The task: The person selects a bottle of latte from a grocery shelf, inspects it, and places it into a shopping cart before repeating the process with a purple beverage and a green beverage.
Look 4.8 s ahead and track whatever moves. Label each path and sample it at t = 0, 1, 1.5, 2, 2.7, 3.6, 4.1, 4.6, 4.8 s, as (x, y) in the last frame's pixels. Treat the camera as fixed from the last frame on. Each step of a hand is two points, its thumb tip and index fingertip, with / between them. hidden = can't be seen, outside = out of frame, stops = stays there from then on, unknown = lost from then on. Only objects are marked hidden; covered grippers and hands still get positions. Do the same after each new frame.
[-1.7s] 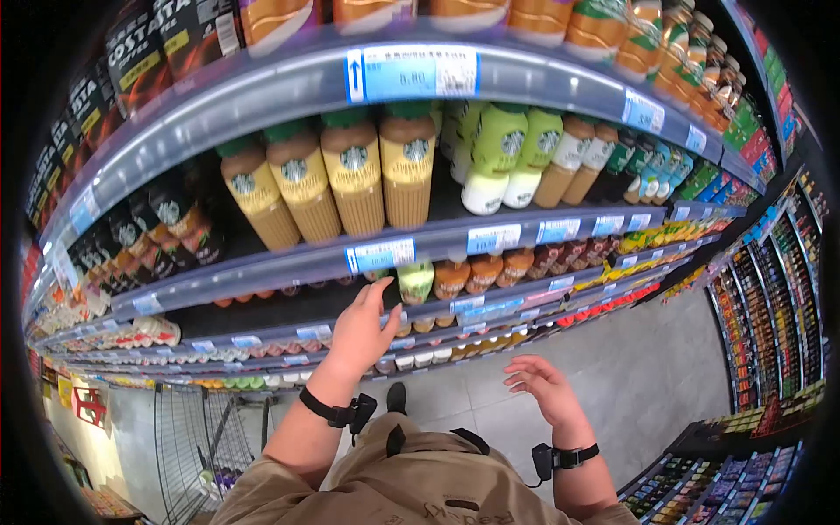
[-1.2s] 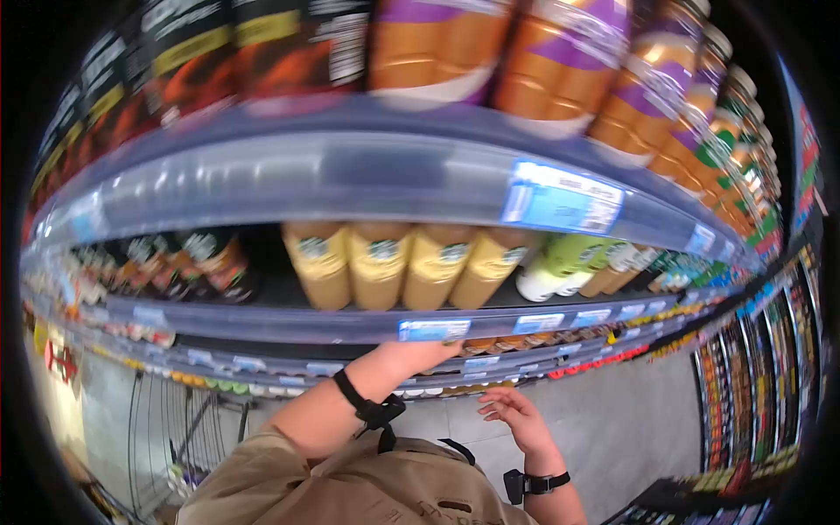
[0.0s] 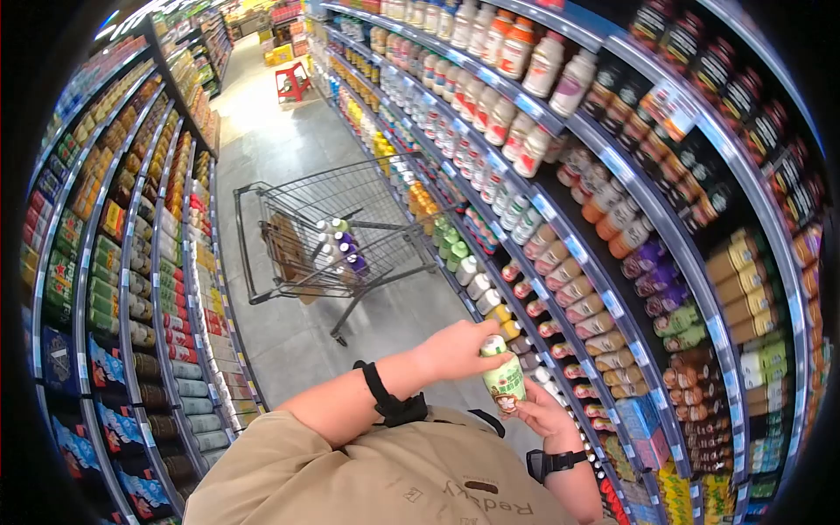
light green drink bottle: (503, 375) (306, 258) (312, 205) (331, 191) (337, 222) stops
left hand: (509, 358)/(491, 345) (283, 246)/(277, 254) (297, 206)/(292, 215) (328, 194)/(320, 199) (336, 217)/(326, 222) (304, 224)/(302, 228) (267, 268)/(269, 267) (275, 279)/(276, 276) (275, 280)/(278, 278)
right hand: (516, 403)/(505, 378) (334, 259)/(331, 266) (330, 198)/(326, 206) (338, 189)/(339, 195) (349, 206)/(348, 212) (363, 203)/(359, 209) (380, 236)/(377, 236) (446, 290)/(446, 287) (463, 294)/(461, 290)

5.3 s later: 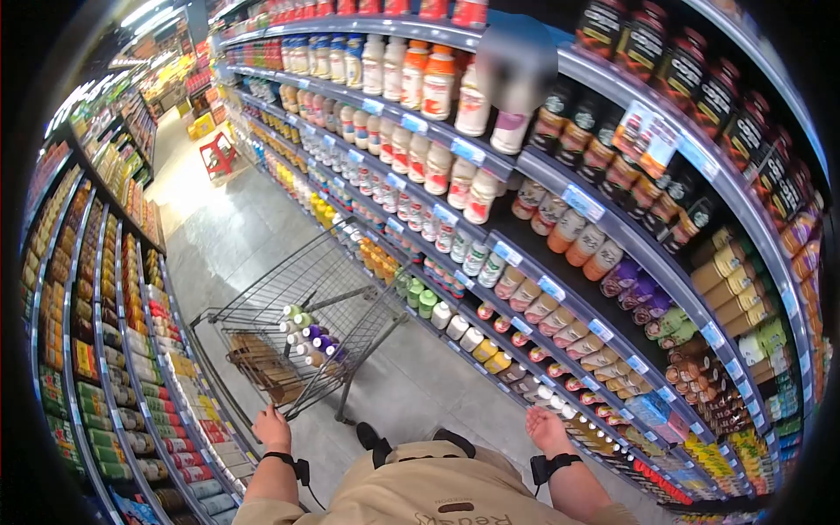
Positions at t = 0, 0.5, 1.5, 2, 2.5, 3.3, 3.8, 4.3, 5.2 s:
purple drink bottle: (335, 350) (335, 350) (335, 350) (335, 350) (336, 353) (300, 311) (403, 309) (592, 396) (661, 329)
left hand: (278, 413)/(272, 405) (284, 414)/(279, 411) (308, 353)/(308, 352) (334, 354)/(331, 349) (337, 353)/(334, 348) (293, 316)/(290, 308) (394, 302)/(393, 296) (581, 389)/(586, 375) (648, 346)/(654, 320)
right hand: (539, 413)/(534, 408) (556, 407)/(550, 403) (355, 298)/(354, 302) (333, 342)/(336, 345) (339, 348)/(343, 356) (316, 312)/(316, 319) (414, 335)/(411, 327) (582, 425)/(578, 407) (648, 349)/(657, 330)

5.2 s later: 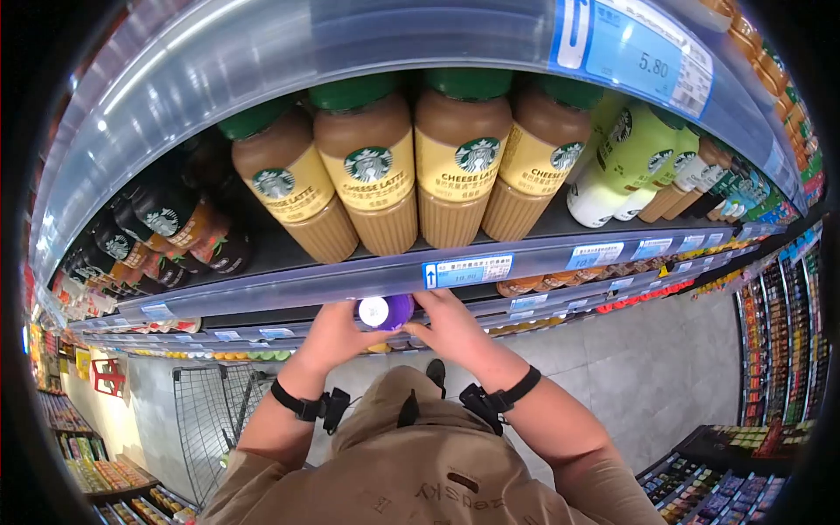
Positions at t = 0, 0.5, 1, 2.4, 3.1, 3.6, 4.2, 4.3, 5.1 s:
purple drink bottle: (385, 310) (392, 301) (397, 298) (387, 297) stops
purple drink bottle: (259, 460) (259, 460) (259, 460) (259, 460) (259, 460) (259, 460) (259, 460) (260, 459) (227, 490)
left hand: (395, 334)/(380, 288) (391, 316)/(387, 291) (388, 321)/(380, 301) outside outside (237, 500)/(240, 502) (251, 462)/(258, 467) (252, 460)/(260, 466) (220, 501)/(221, 497)
right hand: (407, 328)/(405, 287) (408, 310)/(408, 288) (440, 330)/(428, 290) (423, 460)/(411, 450) (243, 511)/(240, 506) (225, 477)/(226, 473) (252, 457)/(261, 452) (256, 455)/(261, 457) (219, 474)/(226, 479)

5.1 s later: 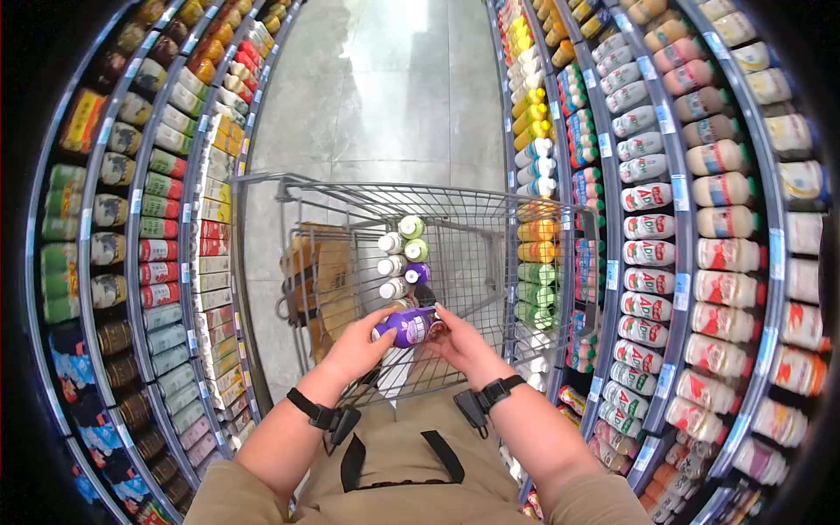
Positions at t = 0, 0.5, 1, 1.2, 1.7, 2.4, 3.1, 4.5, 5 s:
purple drink bottle: (408, 327) (379, 480) outside outside outside outside outside stops
left hand: (393, 334)/(392, 314) (366, 472)/(370, 451) outside outside outside outside outside outside (493, 519)/(500, 520)
right hand: (438, 306)/(423, 312) (395, 511)/(382, 486) outside outside outside outside outside outside outside

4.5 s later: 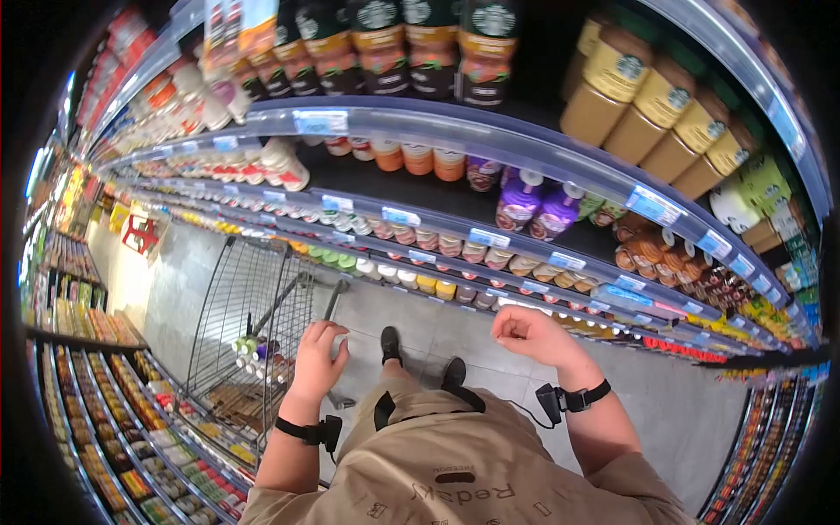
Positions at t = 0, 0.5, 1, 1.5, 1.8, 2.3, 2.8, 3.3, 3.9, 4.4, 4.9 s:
purple drink bottle: (266, 350) (266, 350) (266, 350) (266, 350) (266, 350) (267, 353) (279, 355) (245, 361) (215, 397) (234, 385) (282, 356)
left hand: (343, 345)/(344, 332) (268, 387)/(263, 383) (213, 419)/(206, 407) (210, 415)/(204, 415) (225, 395)/(225, 384) (251, 354)/(250, 357) (258, 351)/(261, 357) (218, 364)/(223, 359) (176, 397)/(178, 390) (194, 375)/(202, 374) (242, 337)/(247, 333)
right hand: (499, 343)/(497, 333) (380, 369)/(380, 365) (242, 361)/(234, 351) (202, 363)/(197, 364) (207, 353)/(201, 358) (253, 347)/(249, 345) (267, 352)/(260, 353) (221, 360)/(232, 361) (197, 396)/(206, 399) (214, 394)/(220, 390) (269, 377)/(277, 366)

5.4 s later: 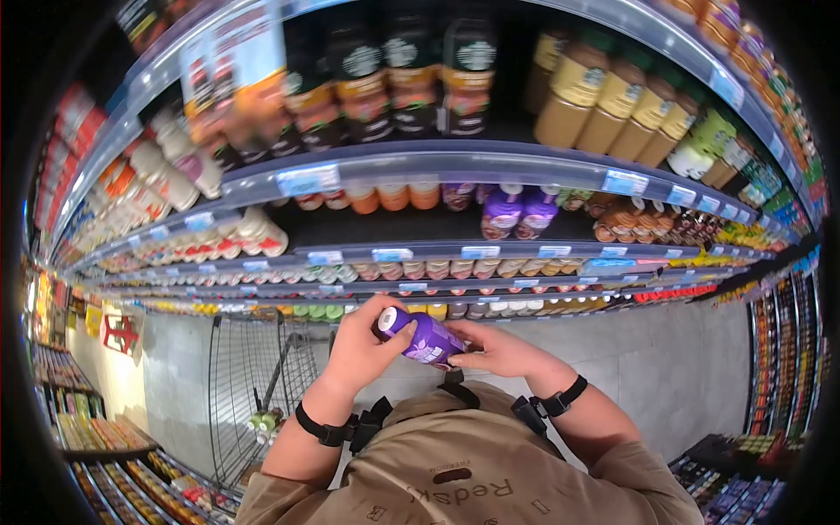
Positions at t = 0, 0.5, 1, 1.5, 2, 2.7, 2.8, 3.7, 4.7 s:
purple drink bottle: (424, 337) (456, 255) (463, 216) (474, 217) (467, 215) (463, 211) (463, 211) hidden hidden
left hand: (410, 329)/(404, 313) (468, 251)/(458, 231) (472, 209)/(461, 191) (487, 204)/(482, 188) (470, 209)/(458, 193) (320, 346)/(310, 336) (306, 363)/(295, 354) (234, 521)/(233, 520) (250, 445)/(252, 448)
right hand: (450, 363)/(438, 330) (492, 303)/(485, 252) (493, 273)/(488, 224) (509, 284)/(502, 240) (570, 328)/(566, 291) (488, 334)/(470, 315) (468, 338)/(449, 320) (257, 463)/(251, 454) (252, 420)/(250, 416)

